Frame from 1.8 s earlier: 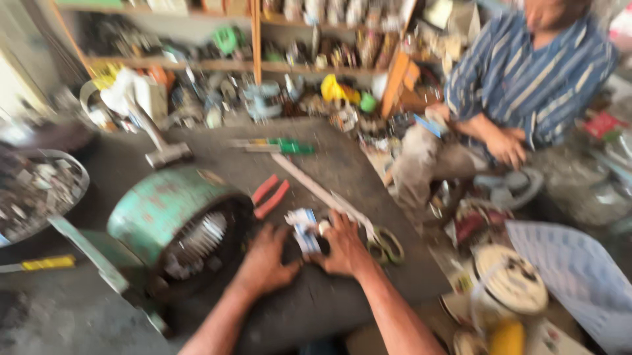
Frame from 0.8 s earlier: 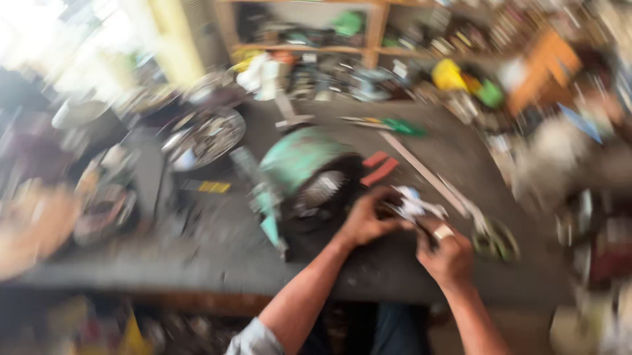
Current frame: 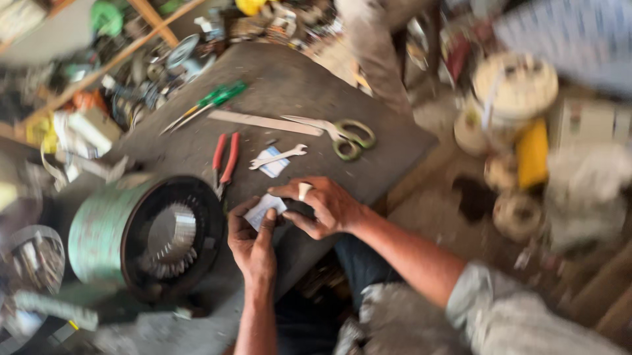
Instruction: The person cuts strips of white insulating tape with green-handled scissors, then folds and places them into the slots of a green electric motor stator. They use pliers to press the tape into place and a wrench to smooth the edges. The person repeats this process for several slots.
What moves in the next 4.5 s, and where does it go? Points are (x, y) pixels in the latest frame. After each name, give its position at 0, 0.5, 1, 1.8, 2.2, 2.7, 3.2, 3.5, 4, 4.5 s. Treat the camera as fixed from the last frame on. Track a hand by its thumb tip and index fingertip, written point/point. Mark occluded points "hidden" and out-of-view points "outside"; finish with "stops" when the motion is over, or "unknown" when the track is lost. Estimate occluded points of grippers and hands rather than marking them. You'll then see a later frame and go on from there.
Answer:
white and blue insulating strip: (265, 210) (290, 263) (302, 284) (316, 283) (305, 277) (313, 293) (310, 295) (307, 292) (293, 285) (303, 274)
left hand: (271, 211)/(257, 200) (292, 264)/(284, 256) (308, 284)/(302, 274) (319, 288)/(308, 276) (308, 287)/(301, 278) (319, 300)/(311, 292) (318, 299)/(310, 290) (316, 294)/(309, 286) (298, 288)/(294, 283) (310, 275)/(306, 271)
right hand: (287, 215)/(273, 190) (310, 256)/(309, 249) (325, 274)/(321, 272) (333, 266)/(326, 262) (332, 274)/(319, 232) (331, 291)/(318, 241) (322, 285)/(319, 255) (320, 280)/(314, 248) (315, 278)/(310, 231) (314, 273)/(307, 240)

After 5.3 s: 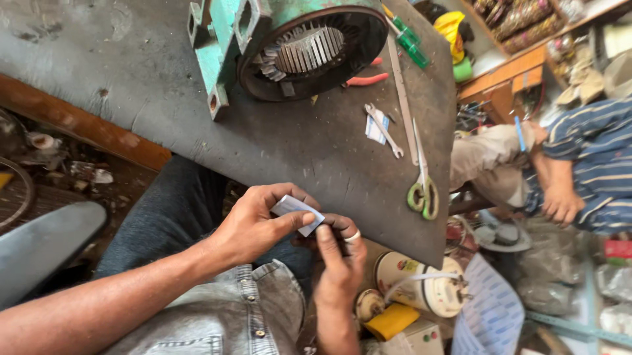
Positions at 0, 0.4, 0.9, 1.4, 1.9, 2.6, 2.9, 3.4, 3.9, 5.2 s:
white and blue insulating strip: (298, 213) (291, 220) (298, 231) (307, 216) (309, 222) (296, 215) (289, 212) (299, 191) (307, 196) (329, 165)
left hand: (311, 218)/(314, 213) (302, 224)/(304, 215) (306, 239)/(308, 228) (309, 220)/(308, 211) (311, 228)/(310, 219) (295, 221)/(295, 215) (288, 212)/(288, 206) (297, 198)/(294, 192) (307, 205)/(304, 199) (320, 177)/(326, 164)
right hand: (324, 228)/(322, 221) (315, 235)/(313, 232) (315, 241)/(319, 236) (327, 241)/(351, 209) (319, 238)/(351, 206) (316, 226)/(342, 210) (309, 220)/(336, 204) (309, 217)/(328, 197) (309, 216)/(336, 200) (382, 138)/(381, 124)

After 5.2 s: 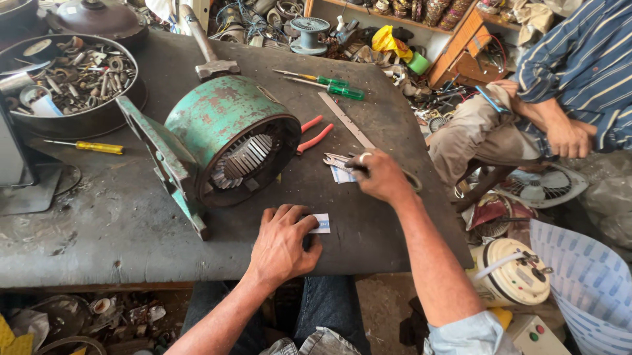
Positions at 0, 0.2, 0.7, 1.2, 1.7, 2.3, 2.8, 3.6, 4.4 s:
white and blue insulating strip: (317, 224) (319, 223) (319, 225) (316, 229) (313, 229) (317, 235) (319, 232) (319, 231) (308, 234)
small silver wrench: (344, 164) (346, 169) (356, 229) (352, 237) (349, 228) (337, 227) (336, 230) (375, 207) (329, 219)
green-handled scissors: (409, 179) (400, 180) (383, 176) stops
left hand: (314, 238)/(314, 225) (316, 238)/(315, 223) (319, 239)/(323, 227) (312, 244)/(316, 228) (320, 261)/(320, 233) (306, 282)/(322, 236) (306, 279)/(315, 235) (308, 246)/(324, 228) (322, 286)/(320, 234)
right hand: (357, 173)/(350, 162) (349, 176)/(343, 158) (357, 224)/(352, 210) (357, 244)/(345, 220) (346, 234)/(333, 215) (333, 227)/(324, 217) (335, 232)/(325, 218) (368, 211)/(372, 194) (329, 224)/(323, 211)

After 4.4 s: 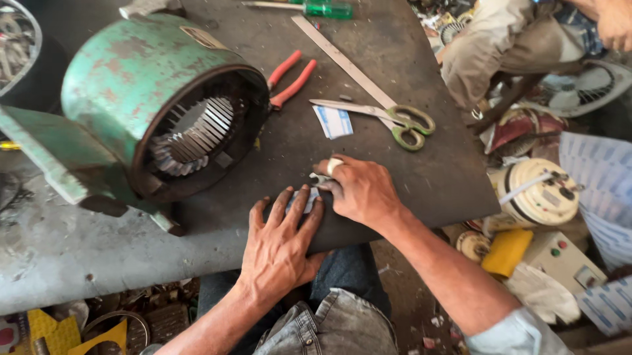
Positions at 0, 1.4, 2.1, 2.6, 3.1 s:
white and blue insulating strip: (304, 200) hidden hidden hidden (288, 299)
small silver wrench: (326, 179) (365, 146) stops
left hand: (327, 254)/(317, 199) (292, 225)/(286, 210) (279, 311)/(287, 293) (275, 305)/(288, 287) (271, 320)/(287, 307)
right hand: (328, 184)/(319, 170) (305, 215)/(296, 199) (311, 222)/(310, 213) (308, 224)/(310, 212) (291, 322)/(279, 277)

